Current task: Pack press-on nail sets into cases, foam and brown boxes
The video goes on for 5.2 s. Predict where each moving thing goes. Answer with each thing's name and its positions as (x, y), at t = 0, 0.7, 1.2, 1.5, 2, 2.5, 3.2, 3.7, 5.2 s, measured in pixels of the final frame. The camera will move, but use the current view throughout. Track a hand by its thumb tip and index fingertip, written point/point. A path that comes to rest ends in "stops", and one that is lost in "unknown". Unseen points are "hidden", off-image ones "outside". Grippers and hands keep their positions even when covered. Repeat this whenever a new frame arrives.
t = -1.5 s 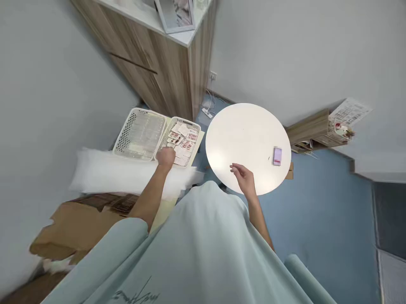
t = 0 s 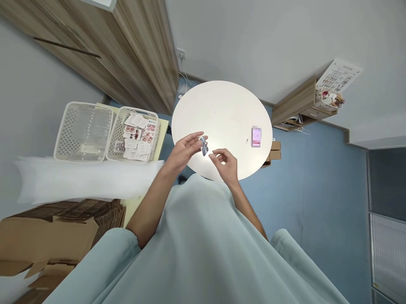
card of dark press-on nails: (204, 146) (200, 145) (197, 148) (196, 147) (200, 143) (201, 147) (208, 152) (223, 154) (194, 155)
left hand: (204, 140)/(205, 133) (191, 139)/(189, 137) (187, 147)/(200, 135) (193, 143)/(194, 133) (192, 139)/(192, 135) (196, 144)/(192, 140) (206, 149)/(202, 151) (227, 162)/(217, 154) (185, 157)/(186, 152)
right hand: (208, 154)/(212, 153) (202, 150)/(205, 155) (198, 152)/(202, 161) (197, 151)/(201, 154) (201, 150)/(203, 155) (205, 151)/(208, 157) (219, 154)/(217, 153) (238, 149)/(233, 148) (197, 155)/(199, 156)

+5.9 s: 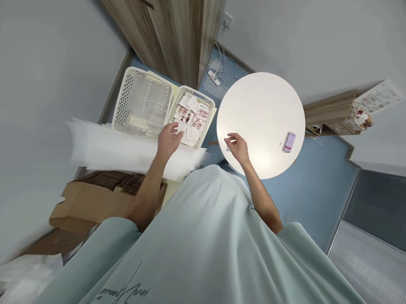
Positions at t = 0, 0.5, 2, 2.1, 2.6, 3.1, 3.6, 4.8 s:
clear hinged plastic case: hidden hidden (272, 157) (275, 160) (277, 170) (273, 169) (271, 168) (226, 158)
left hand: (182, 132)/(179, 123) (168, 119)/(157, 116) (273, 168)/(262, 156) (277, 171)/(267, 159) (279, 181)/(270, 169) (274, 166)/(264, 150) (270, 160)/(259, 154) (223, 156)/(219, 156)
right hand: (225, 138)/(227, 136) (205, 136)/(208, 134) (273, 166)/(267, 142) (277, 170)/(271, 146) (280, 178)/(273, 157) (277, 178)/(266, 163) (281, 175)/(258, 165) (229, 150)/(232, 145)

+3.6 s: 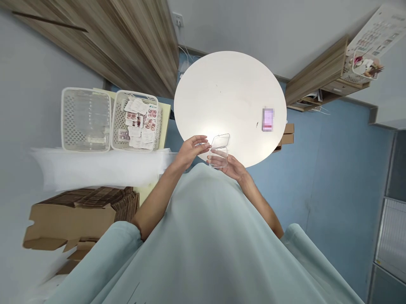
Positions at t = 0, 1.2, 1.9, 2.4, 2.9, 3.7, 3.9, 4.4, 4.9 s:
card of dark press-on nails: hidden (198, 142) (227, 135) (221, 148) (218, 154) (211, 156) (211, 160) (209, 159) (210, 153)
clear hinged plastic case: (219, 152) (165, 153) (203, 141) (219, 142) (218, 145) (212, 147) (212, 151) stops
left hand: (211, 143)/(208, 139) (156, 151)/(159, 153) (197, 135)/(199, 137) (215, 135)/(215, 136) (215, 139)/(215, 140) (206, 141)/(208, 142) (206, 144)/(209, 145) (205, 150)/(208, 148) (205, 147)/(208, 143)
right hand: (226, 157)/(209, 152) (199, 145)/(201, 139) (230, 134)/(236, 136) (225, 146)/(228, 146) (223, 151)/(221, 149) (218, 143)/(218, 138) (220, 132)/(220, 134) (220, 129)/(218, 131) (215, 162)/(215, 158)

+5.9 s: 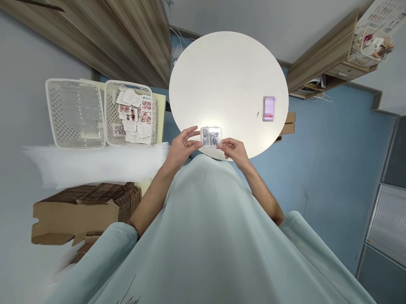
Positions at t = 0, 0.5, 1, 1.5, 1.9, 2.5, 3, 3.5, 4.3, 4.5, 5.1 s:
card of dark press-on nails: (211, 138) (197, 133) stops
clear hinged plastic case: (211, 137) (197, 133) stops
white foam sheet: (96, 165) (96, 165) (96, 165) (96, 165) (96, 165) (93, 161) (87, 165) (70, 173) (197, 113) (214, 116) (220, 119)
left hand: (204, 143)/(198, 127) (193, 138)/(189, 131) (194, 140)/(193, 134) (166, 148)/(165, 142) (126, 172)/(125, 168) (120, 181)/(121, 177) (117, 183)/(118, 178) (103, 179)/(103, 178) (211, 122)/(206, 116) unknown
right hand: (216, 144)/(219, 145) (202, 136)/(204, 140) (200, 139)/(201, 142) (183, 143)/(185, 142) (131, 166)/(130, 163) (132, 163)/(134, 163) (126, 167)/(131, 167) (108, 169)/(114, 168) (232, 130)/(229, 132) (243, 131)/(236, 133) (232, 132)/(232, 135)

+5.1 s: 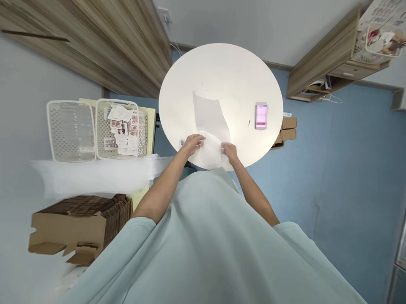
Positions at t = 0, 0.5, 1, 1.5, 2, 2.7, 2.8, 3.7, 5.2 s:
card of dark press-on nails: (183, 144) (185, 144) (187, 145) (195, 145) (224, 150) (227, 151) (227, 151) hidden hidden
clear hinged plastic case: (183, 144) (185, 144) (187, 145) (195, 145) (225, 149) (227, 151) (227, 151) (223, 150) hidden
white foam sheet: (209, 129) (211, 135) (224, 130) (230, 132) (231, 127) (228, 127) (227, 126) (223, 127) (223, 127)
left hand: (207, 139)/(201, 136) (199, 140)/(195, 137) (187, 152)/(189, 142) (195, 153)/(195, 140) (222, 155)/(224, 145) (225, 157)/(226, 145) (224, 156)/(225, 145) (215, 151)/(216, 152) (220, 157)/(225, 147)
right hand: (221, 142)/(222, 145) (224, 142)/(227, 147) (236, 146)/(236, 148) (241, 147)/(241, 149) (242, 157)/(243, 156) (237, 155)/(236, 156) (232, 155)/(231, 156) (226, 152)/(227, 152) (231, 152)/(225, 145)

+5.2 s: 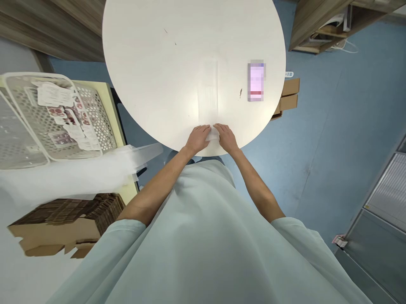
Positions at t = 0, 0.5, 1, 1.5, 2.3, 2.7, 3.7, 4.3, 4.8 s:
white foam sheet: (208, 101) (204, 101) (204, 100) (204, 104) (203, 112) (203, 110) (202, 125) (201, 125) (198, 136)
left hand: (208, 141)/(213, 128) (206, 128)/(204, 126) (203, 123)/(200, 117) (208, 135)/(208, 122) (202, 125)/(198, 119) (204, 128)/(207, 117) (201, 131)/(197, 133) (200, 131)/(195, 127) (192, 135)/(188, 132)
right hand: (221, 135)/(213, 126) (214, 126)/(214, 126) (211, 119)/(212, 117) (210, 134)/(207, 124) (211, 120)/(212, 116) (209, 127)/(205, 115) (209, 127)/(211, 126) (208, 127)/(204, 115) (201, 140)/(205, 141)

